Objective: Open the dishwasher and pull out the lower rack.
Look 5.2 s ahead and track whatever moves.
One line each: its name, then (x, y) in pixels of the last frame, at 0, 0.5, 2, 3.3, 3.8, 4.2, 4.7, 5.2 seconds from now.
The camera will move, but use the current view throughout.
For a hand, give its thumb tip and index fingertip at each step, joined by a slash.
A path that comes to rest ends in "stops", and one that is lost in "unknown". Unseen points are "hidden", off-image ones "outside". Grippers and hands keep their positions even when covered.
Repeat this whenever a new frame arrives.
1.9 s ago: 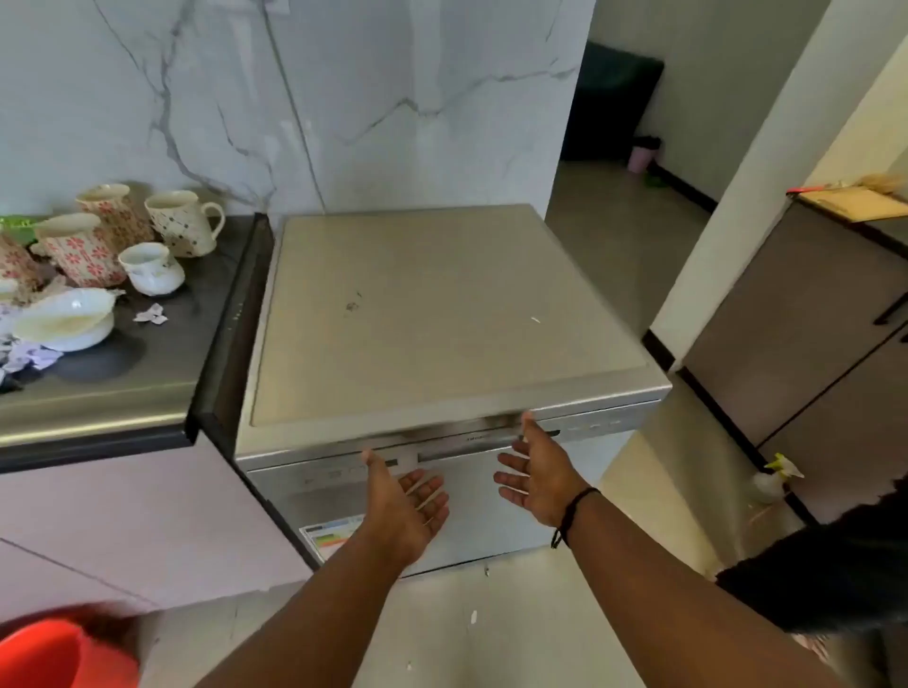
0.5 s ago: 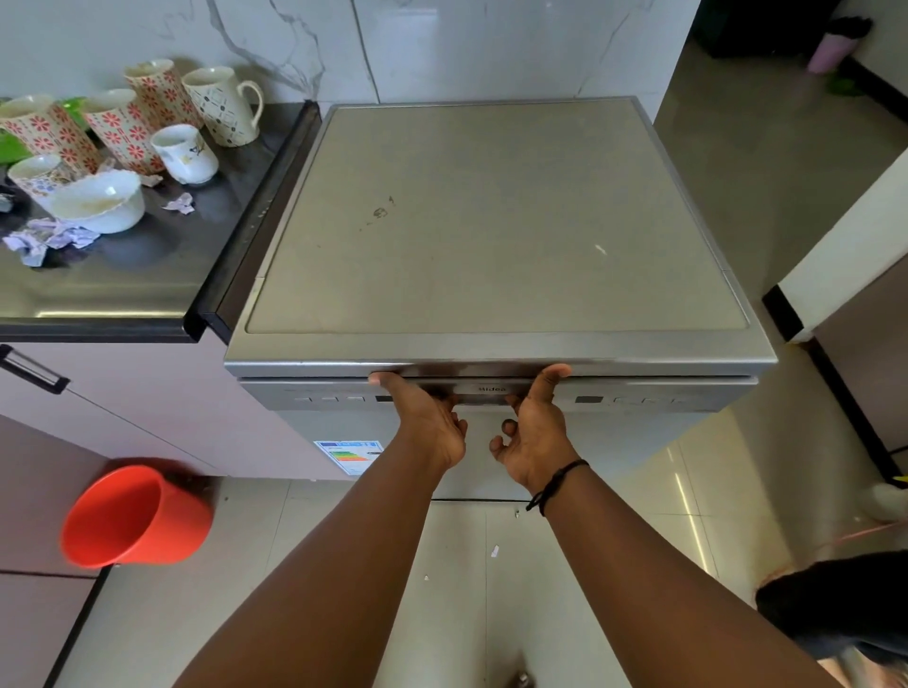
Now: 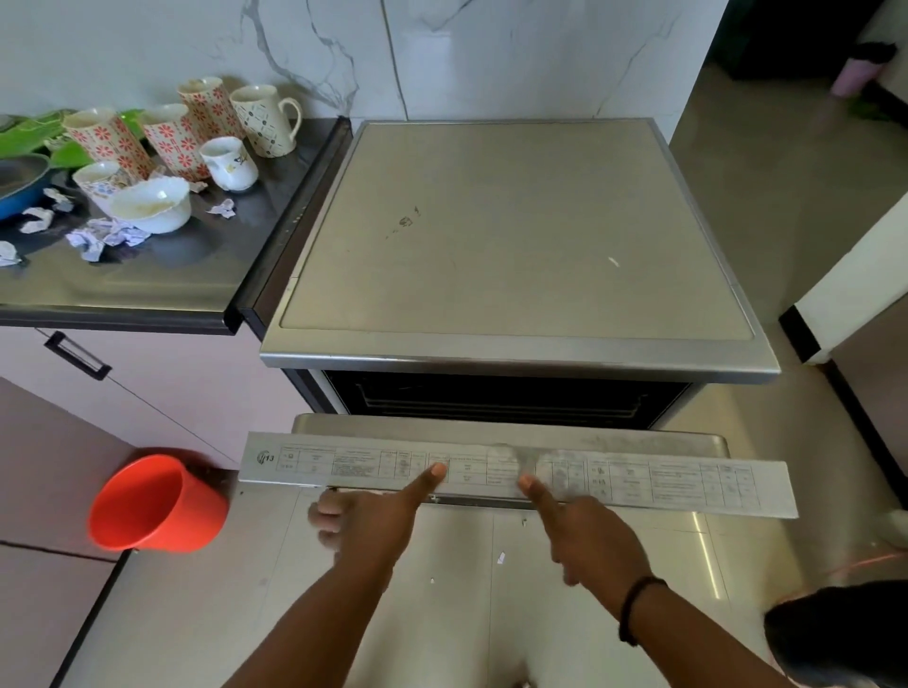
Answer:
steel dishwasher door: (504, 465) (505, 508) (484, 617) stops
left hand: (446, 466)/(337, 476) (446, 532)/(397, 439) outside (436, 665)/(421, 624) (453, 503)/(437, 463) (448, 488)/(435, 448) (452, 519)/(434, 467) (449, 594)/(427, 544)
right hand: (529, 474)/(549, 547) (523, 555)/(578, 463) outside (525, 672)/(543, 630) (536, 525)/(549, 489) (531, 494)/(543, 455) (535, 517)/(545, 474) (538, 587)/(547, 554)

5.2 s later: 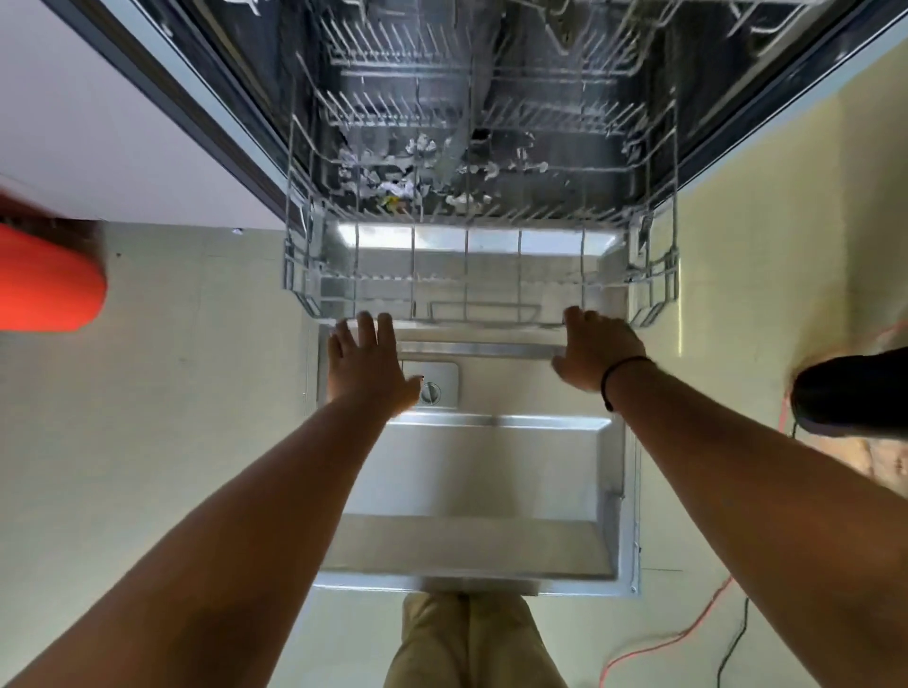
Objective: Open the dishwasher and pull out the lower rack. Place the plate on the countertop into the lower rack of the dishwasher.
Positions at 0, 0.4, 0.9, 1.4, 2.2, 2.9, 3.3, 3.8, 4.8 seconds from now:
wire dishwasher rack: (480, 177) (475, 304) (473, 364) (456, 337) stops
left hand: (421, 374)/(382, 308) (409, 526)/(379, 464) (381, 589)/(372, 531) outside/(270, 625) unknown
right hand: (554, 360)/(569, 316) (556, 513)/(558, 476) (567, 586)/(562, 537) (556, 681)/(552, 567) outside unknown

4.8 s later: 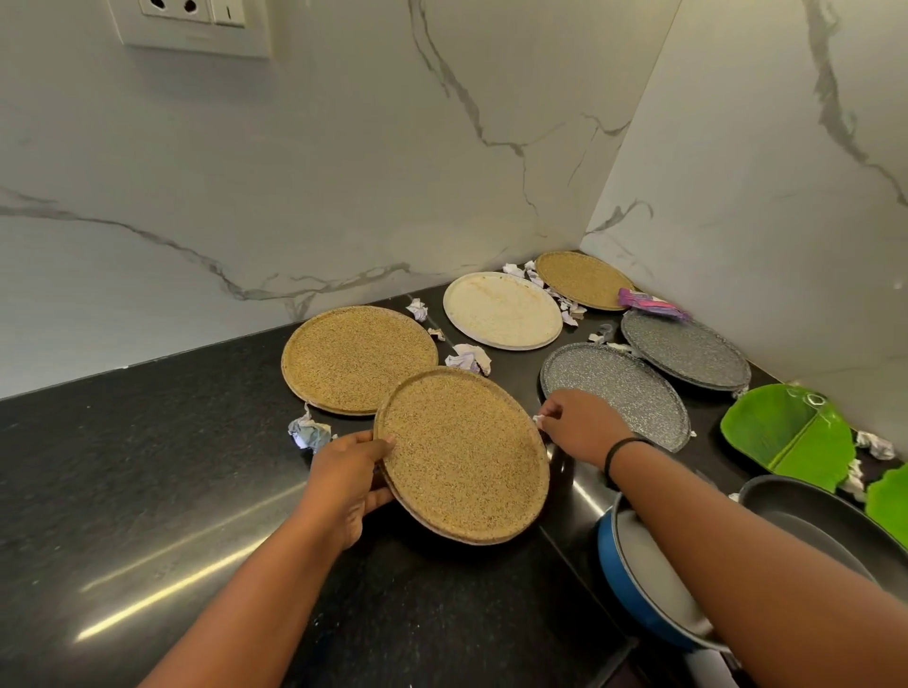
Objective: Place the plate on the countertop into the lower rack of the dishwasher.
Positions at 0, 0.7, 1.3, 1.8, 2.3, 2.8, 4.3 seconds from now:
tan speckled plate: (461, 454) (417, 469) (811, 540) hidden hidden hidden hidden
left hand: (393, 445)/(396, 439) (331, 444)/(340, 438) (716, 450)/(719, 462) unknown
right hand: (544, 417)/(545, 425) (537, 384)/(541, 400) outside unknown

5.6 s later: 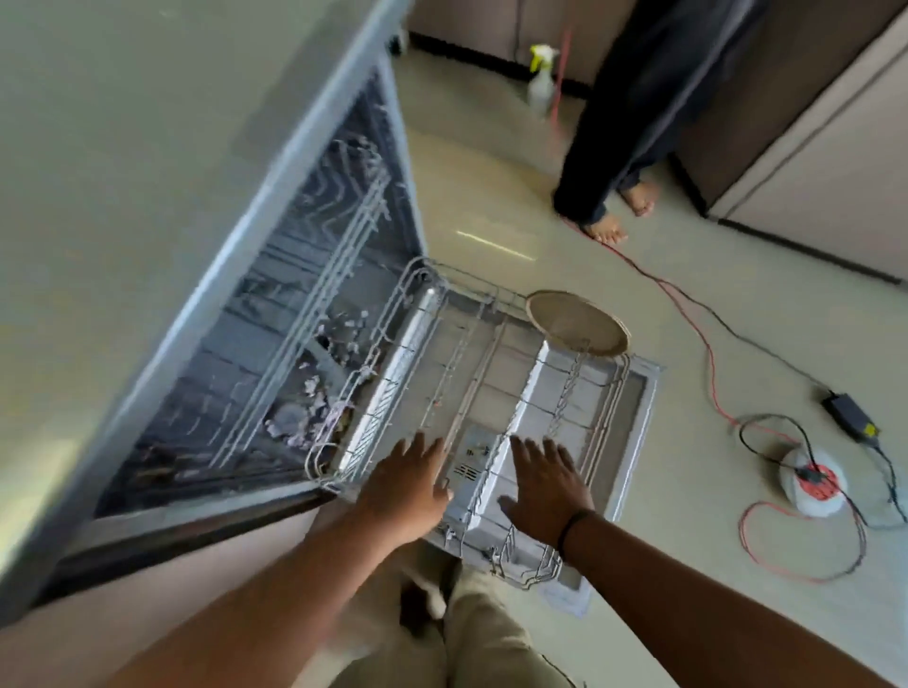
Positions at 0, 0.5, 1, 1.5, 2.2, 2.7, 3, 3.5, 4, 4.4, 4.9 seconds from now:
left hand: (453, 482)/(442, 425) outside unknown
right hand: (497, 489)/(515, 426) outside unknown

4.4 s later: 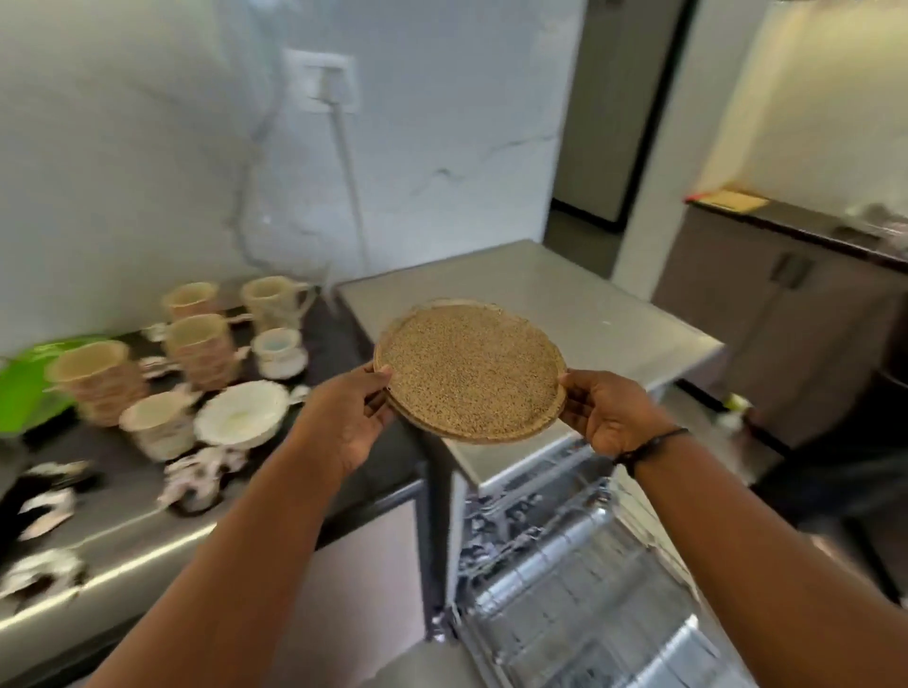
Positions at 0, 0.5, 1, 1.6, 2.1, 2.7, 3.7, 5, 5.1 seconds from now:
tan speckled plate: (471, 370) (735, 464) (794, 540) (756, 586) (750, 594) (739, 605) (750, 580) stops
left hand: (394, 379)/(395, 370) (658, 443)/(662, 434) (716, 490)/(724, 485) (701, 548)/(698, 544) (699, 556)/(693, 549) (696, 567)/(692, 562) (627, 647)/(610, 617) outside outside
right hand: (557, 383)/(551, 382) (822, 532)/(816, 522) (861, 622)/(863, 623) (818, 648)/(817, 654) (807, 653)/(805, 663) (798, 661)/(784, 658) (646, 675)/(651, 633) outside outside

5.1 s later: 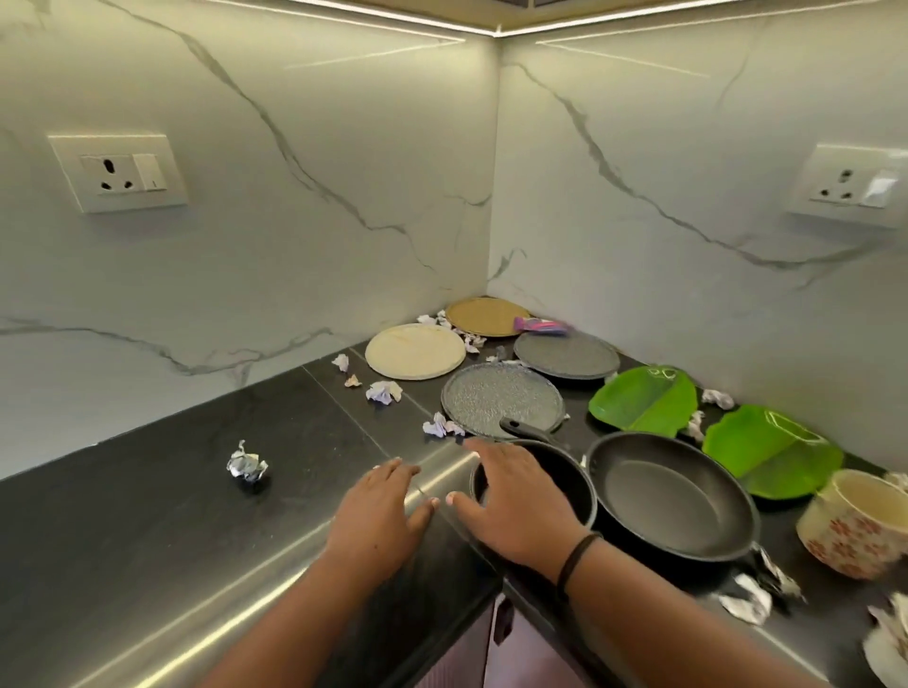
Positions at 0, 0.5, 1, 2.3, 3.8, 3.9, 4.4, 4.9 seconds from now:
grey speckled plate: (502, 400) (502, 400) (500, 402) (756, 420) hidden hidden hidden hidden
left hand: (437, 492)/(422, 455) (443, 407)/(432, 405) (453, 378)/(448, 385) (653, 381)/(670, 372) unknown
right hand: (449, 490)/(462, 434) (516, 394)/(537, 384) (546, 405)/(553, 406) (894, 475)/(885, 463) unknown

